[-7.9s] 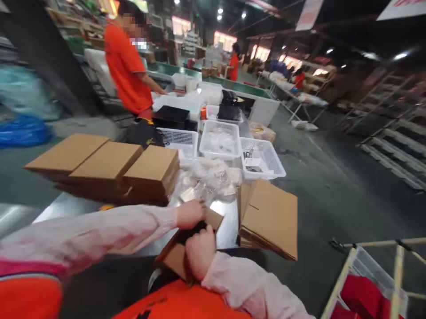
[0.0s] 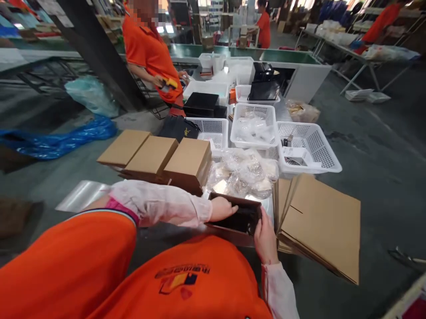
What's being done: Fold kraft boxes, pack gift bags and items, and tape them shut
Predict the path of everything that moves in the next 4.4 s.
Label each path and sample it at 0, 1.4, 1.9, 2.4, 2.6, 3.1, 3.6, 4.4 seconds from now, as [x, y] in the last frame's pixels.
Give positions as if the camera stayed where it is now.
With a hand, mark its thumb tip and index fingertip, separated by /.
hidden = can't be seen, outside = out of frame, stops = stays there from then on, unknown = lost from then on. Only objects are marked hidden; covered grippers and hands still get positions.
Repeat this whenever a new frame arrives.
kraft cardboard box: [233, 222] [241, 223] [238, 217] [228, 212] [232, 216] [232, 210] [227, 222] [219, 226]
black gift bag with gold logo: [241, 218] hidden [221, 199] [221, 199] [221, 199] hidden hidden hidden
bubble-wrapped item: hidden [233, 208] [223, 217] [217, 210] [223, 210] [223, 210] hidden hidden
right hand: [259, 219]/[259, 206] [241, 213]/[237, 206] [233, 217]/[228, 214] [234, 210]/[234, 209] [250, 208]/[258, 217] [236, 226]/[242, 222] unknown

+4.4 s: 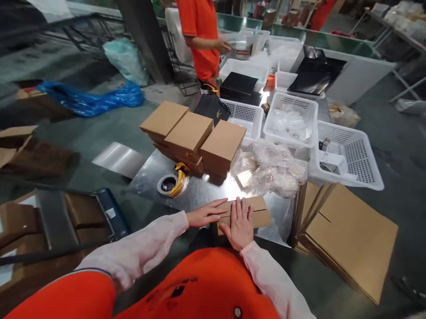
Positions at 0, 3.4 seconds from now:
yellow tape dispenser: [173, 182] [191, 221]
left hand: [221, 219]/[229, 212] [171, 237]/[191, 220]
right hand: [221, 221]/[232, 201] [258, 192]/[260, 206]

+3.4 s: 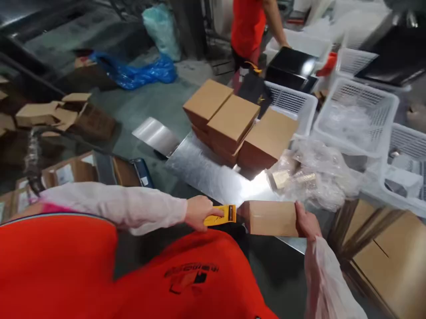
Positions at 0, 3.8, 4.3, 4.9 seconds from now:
kraft cardboard box: [273, 219] [196, 77] stops
kraft cardboard box: [396, 261] [280, 212] [271, 206] [256, 214]
left hand: [206, 230]/[224, 216] [322, 233]/[318, 194] [316, 212]/[317, 212] [282, 212]/[285, 213]
right hand: [296, 201]/[293, 215] [280, 233]/[293, 231] unknown

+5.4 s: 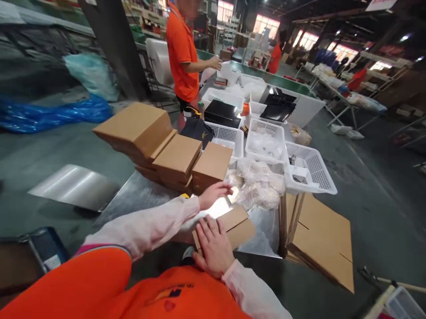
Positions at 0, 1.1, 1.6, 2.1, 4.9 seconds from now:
kraft cardboard box: [228, 230] [227, 231] [225, 227] [240, 236] hidden
black gift bag with gold logo: [198, 132] [198, 132] [198, 132] [198, 132] [206, 133]
yellow tape dispenser: [184, 196] [261, 208] [252, 218] [242, 230] hidden
left hand: [224, 192]/[228, 191] [273, 206]/[273, 205] unknown
right hand: [189, 255]/[193, 225] [192, 253]/[194, 226] [190, 242]/[192, 223] [218, 252]/[220, 257] unknown

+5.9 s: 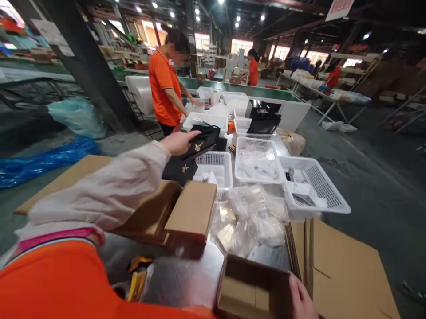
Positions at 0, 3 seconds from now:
left hand: [188, 145]/[196, 134] [238, 283]/[245, 277]

